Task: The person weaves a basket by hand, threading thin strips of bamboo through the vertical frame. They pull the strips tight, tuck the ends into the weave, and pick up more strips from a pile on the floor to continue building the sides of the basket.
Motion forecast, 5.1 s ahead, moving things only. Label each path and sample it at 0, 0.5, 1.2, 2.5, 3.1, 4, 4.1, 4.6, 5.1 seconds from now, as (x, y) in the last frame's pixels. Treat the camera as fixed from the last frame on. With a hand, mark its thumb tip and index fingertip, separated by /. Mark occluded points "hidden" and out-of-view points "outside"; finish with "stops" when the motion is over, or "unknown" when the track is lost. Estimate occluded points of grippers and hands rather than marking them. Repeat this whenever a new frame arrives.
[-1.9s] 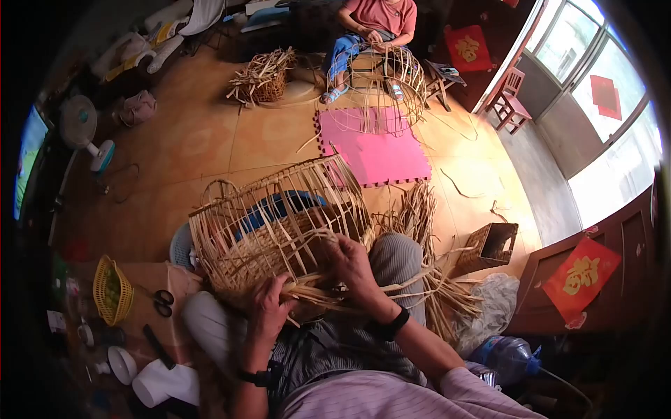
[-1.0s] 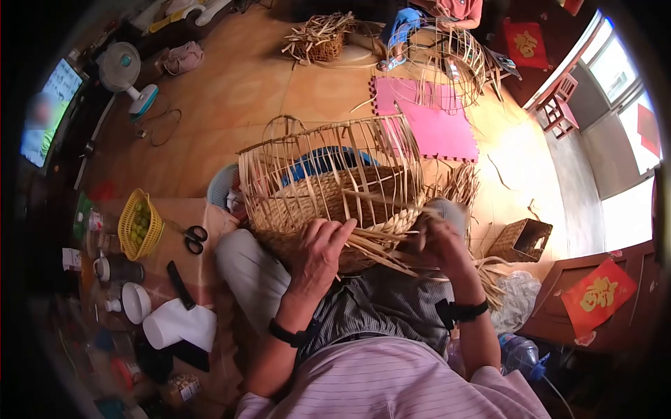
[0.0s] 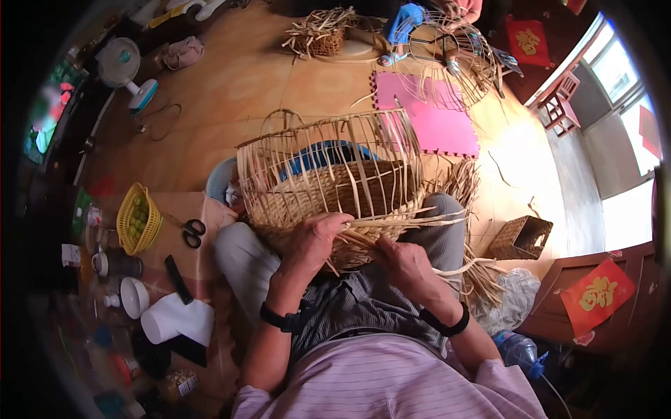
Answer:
partly woven basket: (330, 189) (324, 187) (320, 187) (316, 185) (319, 187) stops
left hand: (341, 228)/(348, 218) (355, 228)/(345, 220) (344, 233)/(339, 216) (358, 232)/(354, 220) (360, 221)/(353, 222) stops
right hand: (375, 255)/(385, 253) (383, 204)/(393, 198) (362, 186)/(358, 193) (361, 208)/(359, 192) (394, 207)/(402, 200) (400, 216)/(394, 216) (398, 226)/(391, 220) (424, 216)/(418, 216) (396, 216)/(399, 204)

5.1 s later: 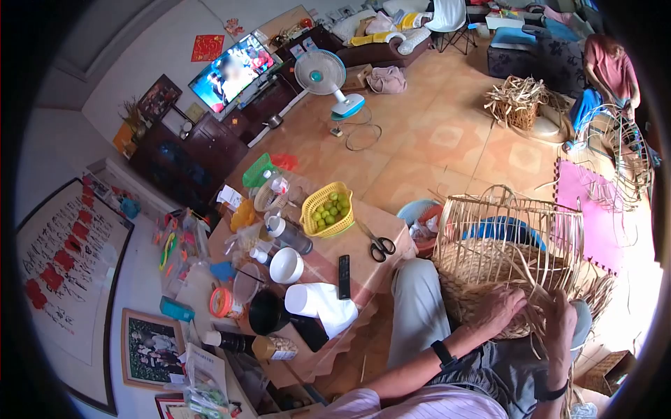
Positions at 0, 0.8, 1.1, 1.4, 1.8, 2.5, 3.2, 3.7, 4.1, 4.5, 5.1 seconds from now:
partly woven basket: (507, 260) (524, 259) (526, 257) (519, 261) (518, 263) (517, 264) (527, 258) (524, 259) stops
left hand: (523, 302)/(517, 300) (520, 303)/(533, 292) (523, 303)/(533, 295) (525, 301)/(529, 295) (526, 301)/(529, 295) (524, 301)/(528, 295) (528, 310)/(529, 299) (523, 312)/(530, 285) (523, 316)/(527, 299) (527, 321)/(529, 304) (525, 321)/(533, 302)
right hand: (547, 307)/(553, 298) (548, 338)/(555, 333) (528, 327)/(534, 308) (530, 329)/(536, 318) (513, 344)/(518, 340) (528, 334)/(529, 337) (589, 316)/(576, 314) (555, 266)/(551, 269) (538, 293)/(539, 287) (538, 291)/(541, 286) (549, 315)/(550, 312)

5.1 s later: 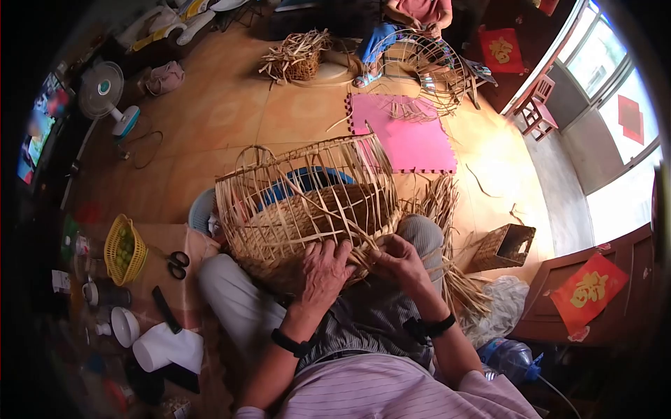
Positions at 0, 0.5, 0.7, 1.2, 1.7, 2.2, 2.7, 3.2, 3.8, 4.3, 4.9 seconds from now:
partly woven basket: (307, 212) (309, 210) (305, 213) (299, 212) (309, 210) (321, 210) (349, 201) (334, 202) (335, 199) stops
left hand: (351, 267)/(347, 246) (349, 251)/(341, 247) (350, 248)/(342, 249) (337, 250)/(331, 258) (302, 239)/(296, 252) (290, 254)/(289, 242) (289, 258)/(286, 248) (284, 256)/(281, 245) (282, 254)/(275, 245) (284, 256)/(274, 246) (285, 257)/(282, 247)
right hand: (375, 250)/(375, 246) (399, 220)/(396, 225) (389, 213)/(397, 204) (375, 203)/(379, 214) (351, 200)/(357, 213) (363, 252)/(369, 224) (361, 259)/(353, 268) (476, 260)/(469, 265) (410, 298)/(411, 295) (395, 302)/(394, 301) (413, 281)/(411, 280)

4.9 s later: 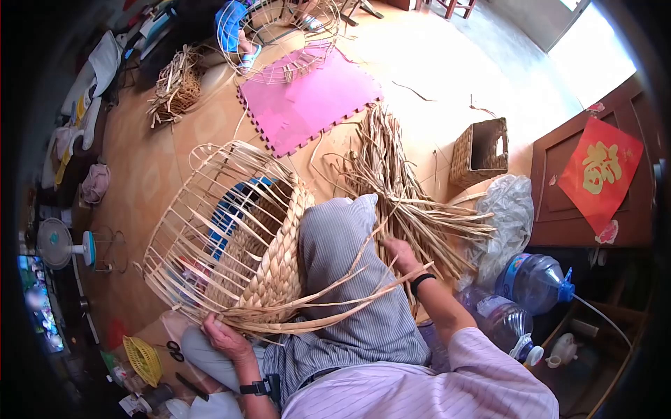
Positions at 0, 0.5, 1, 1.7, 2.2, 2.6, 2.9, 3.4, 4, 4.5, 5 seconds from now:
partly woven basket: (226, 236) (221, 246) (212, 259) (194, 300) (194, 301) (194, 299) (190, 304) (197, 296) (195, 300) (193, 302) (176, 323)
thin bamboo strip: (386, 239) (436, 172) (314, 280) (253, 315) (254, 316) (252, 315) (246, 320) (263, 312) (260, 315) (262, 306) hidden
left hand: (216, 321)/(213, 311) (218, 321)/(214, 311) (222, 322)/(219, 313) (220, 321)/(209, 313) (220, 318)/(204, 302) (216, 315)/(200, 302) (216, 322)/(205, 319) (221, 323)/(216, 319) (219, 320)/(220, 310) (219, 320)/(221, 310) (222, 327)/(218, 319)
right hand: (384, 247)/(383, 246) (456, 176)/(459, 177) (310, 289)/(299, 275) (243, 324)/(230, 312) (225, 330)/(226, 313) (224, 330)/(226, 309) (230, 333)/(227, 330) (256, 312)/(246, 305) (255, 343)/(245, 332) (274, 382)/(269, 371) (205, 353)/(207, 362)

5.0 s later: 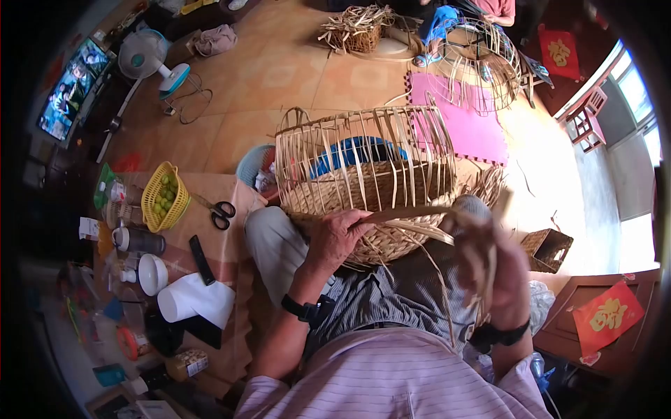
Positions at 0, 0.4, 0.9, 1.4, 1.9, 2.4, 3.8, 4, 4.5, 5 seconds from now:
left hand: (372, 223)/(369, 214) (370, 216)/(364, 212) (364, 222)/(367, 212) (384, 235)/(366, 198) (378, 226)/(369, 209) (381, 237)/(377, 213) (375, 215)/(384, 206) (376, 213)/(387, 207) (375, 218)/(384, 208) (376, 224)/(381, 212)
right hand: (499, 211)/(453, 225) (463, 220)/(457, 230) (372, 188)/(375, 183) (381, 173)/(383, 177) (375, 204)/(376, 199) (384, 208)/(388, 188) (437, 217)/(429, 222) (427, 230)/(423, 237) (456, 239)/(450, 241) (465, 275)/(461, 268)

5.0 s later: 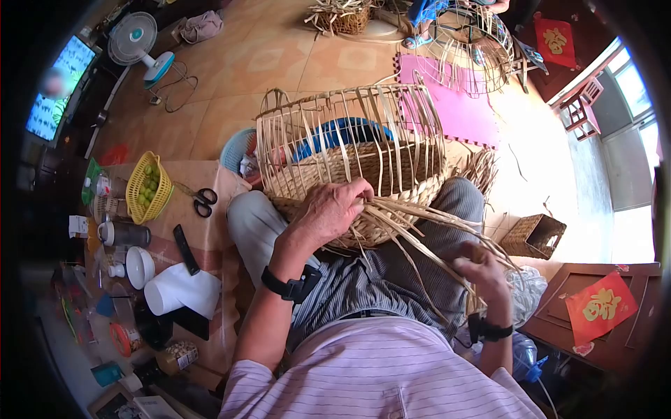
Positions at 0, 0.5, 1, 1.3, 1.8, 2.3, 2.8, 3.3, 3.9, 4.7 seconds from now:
left hand: (359, 207)/(364, 194) (344, 210)/(369, 194) (365, 209)/(370, 194) (377, 209)/(371, 196) (371, 203)/(365, 192) (370, 198)/(362, 190) (367, 207)/(362, 181) (366, 215)/(365, 189) (374, 221)/(376, 193) (374, 204)/(374, 186)
right hand: (454, 261)/(450, 253) (401, 273)/(394, 272) (447, 182)/(411, 189) (451, 166)/(412, 179) (545, 178)/(515, 173) (437, 229)/(430, 231) (374, 166)/(374, 166) (376, 163)/(376, 166) (378, 179)/(377, 171) (407, 205)/(412, 195)

